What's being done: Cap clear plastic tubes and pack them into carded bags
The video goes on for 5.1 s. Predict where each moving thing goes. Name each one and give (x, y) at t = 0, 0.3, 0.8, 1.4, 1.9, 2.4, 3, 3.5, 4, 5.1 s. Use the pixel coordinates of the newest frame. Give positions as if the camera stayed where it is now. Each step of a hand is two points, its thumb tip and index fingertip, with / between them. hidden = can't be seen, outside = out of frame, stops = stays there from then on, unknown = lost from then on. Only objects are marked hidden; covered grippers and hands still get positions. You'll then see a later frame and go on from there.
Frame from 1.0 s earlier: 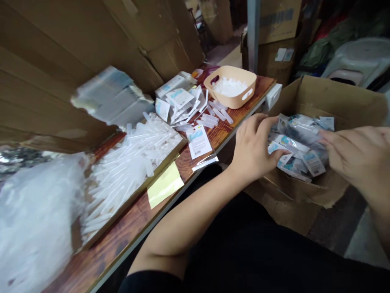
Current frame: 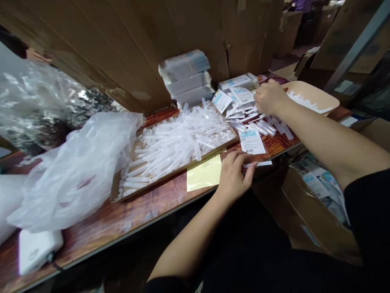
carded bag of tubes: (242, 95) (242, 96) (252, 149) (251, 169) (251, 168) (257, 164) (251, 162) stops
white adhesive backing strip: hidden hidden (262, 177) (260, 199) (259, 198) (258, 194) (256, 194) (256, 191) (252, 192) (268, 186)
left hand: (257, 164)/(253, 158) (270, 175)/(270, 173) (252, 165)/(252, 163) (254, 184)/(251, 182) (253, 182)/(251, 186) (252, 181)/(253, 185) (252, 180)/(253, 185) (252, 180)/(252, 185) (249, 179)/(250, 185) (253, 177)/(253, 183)
right hand: (250, 102)/(257, 105) (245, 104)/(250, 108) (263, 159)/(262, 166) (267, 185)/(258, 169) (268, 186)/(258, 177) (272, 183)/(263, 182) (257, 182)/(247, 175) (257, 178)/(249, 175) (252, 182)/(250, 179) (268, 178)/(271, 181)

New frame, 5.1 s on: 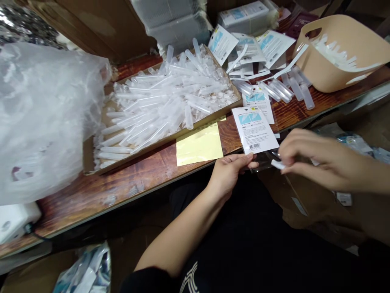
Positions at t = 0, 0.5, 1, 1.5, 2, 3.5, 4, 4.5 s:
carded bag of tubes: (255, 132) (254, 133) (251, 135) (252, 135) (253, 135) (259, 141) (257, 140) (255, 137)
left hand: (260, 152)/(257, 160) (252, 150)/(251, 157) (235, 155)/(244, 160) (235, 167)/(234, 160) (241, 164)/(251, 156) (252, 162)/(245, 165) (253, 161)/(244, 167) (252, 160)/(240, 167)
right hand: (281, 155)/(282, 158) outside/(375, 31) unknown

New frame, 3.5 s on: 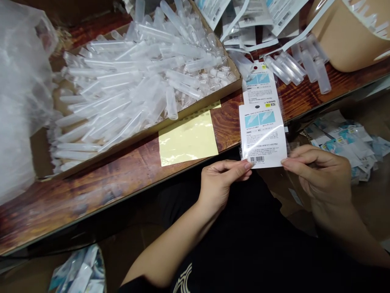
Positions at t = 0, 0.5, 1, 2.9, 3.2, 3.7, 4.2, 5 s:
carded bag of tubes: (263, 135) (261, 133) (259, 130) hidden outside outside outside outside
right hand: (281, 161)/(292, 165) (278, 157)/(288, 162) (268, 163)/(279, 150) unknown

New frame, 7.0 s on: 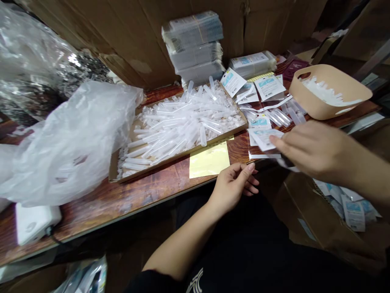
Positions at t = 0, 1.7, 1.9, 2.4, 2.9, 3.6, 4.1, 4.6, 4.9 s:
carded bag of tubes: (268, 140) (263, 151) (262, 150) (260, 149) (258, 161) (264, 162) (263, 161) (261, 161) (259, 158)
left hand: (258, 163)/(255, 174) (260, 167)/(257, 176) (253, 173)/(253, 176) (256, 174)/(262, 171) (255, 187)/(255, 185) (255, 182)/(251, 182) (256, 181)/(251, 183) (255, 179)/(249, 187) (256, 177)/(246, 187)

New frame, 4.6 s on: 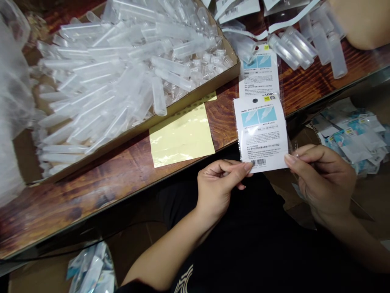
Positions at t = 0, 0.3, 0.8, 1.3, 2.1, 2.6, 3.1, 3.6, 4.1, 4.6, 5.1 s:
carded bag of tubes: (262, 133) (259, 130) (308, 148) hidden hidden hidden hidden hidden hidden hidden hidden
left hand: (252, 165)/(242, 177) (253, 162)/(238, 176) (311, 184)/(262, 172) unknown
right hand: (286, 158)/(296, 166) (288, 157)/(304, 155) (307, 160)/(309, 142) unknown

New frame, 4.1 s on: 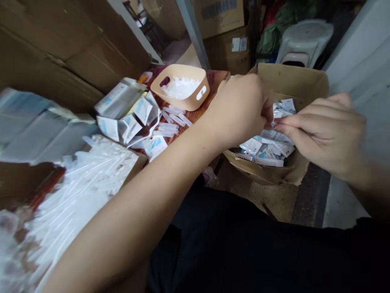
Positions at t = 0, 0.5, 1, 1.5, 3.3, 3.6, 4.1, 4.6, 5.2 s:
carded bag of tubes: (273, 130) (251, 127) hidden hidden hidden hidden hidden hidden hidden
carded bag of tubes: (144, 109) (144, 109) (143, 111) (131, 115) (161, 167) (170, 166) (173, 164) (175, 165) (167, 168)
left hand: (264, 122)/(269, 125) (245, 149)/(247, 159) (172, 178)/(176, 179) (104, 207)/(126, 202) (149, 194)/(159, 195) (166, 191)/(166, 193) (167, 184)/(176, 178) (170, 184)/(181, 183) (170, 187)/(177, 196)
right hand: (278, 127)/(279, 133) (261, 150)/(246, 152) (140, 115)/(146, 117) (122, 132)/(141, 136) unknown

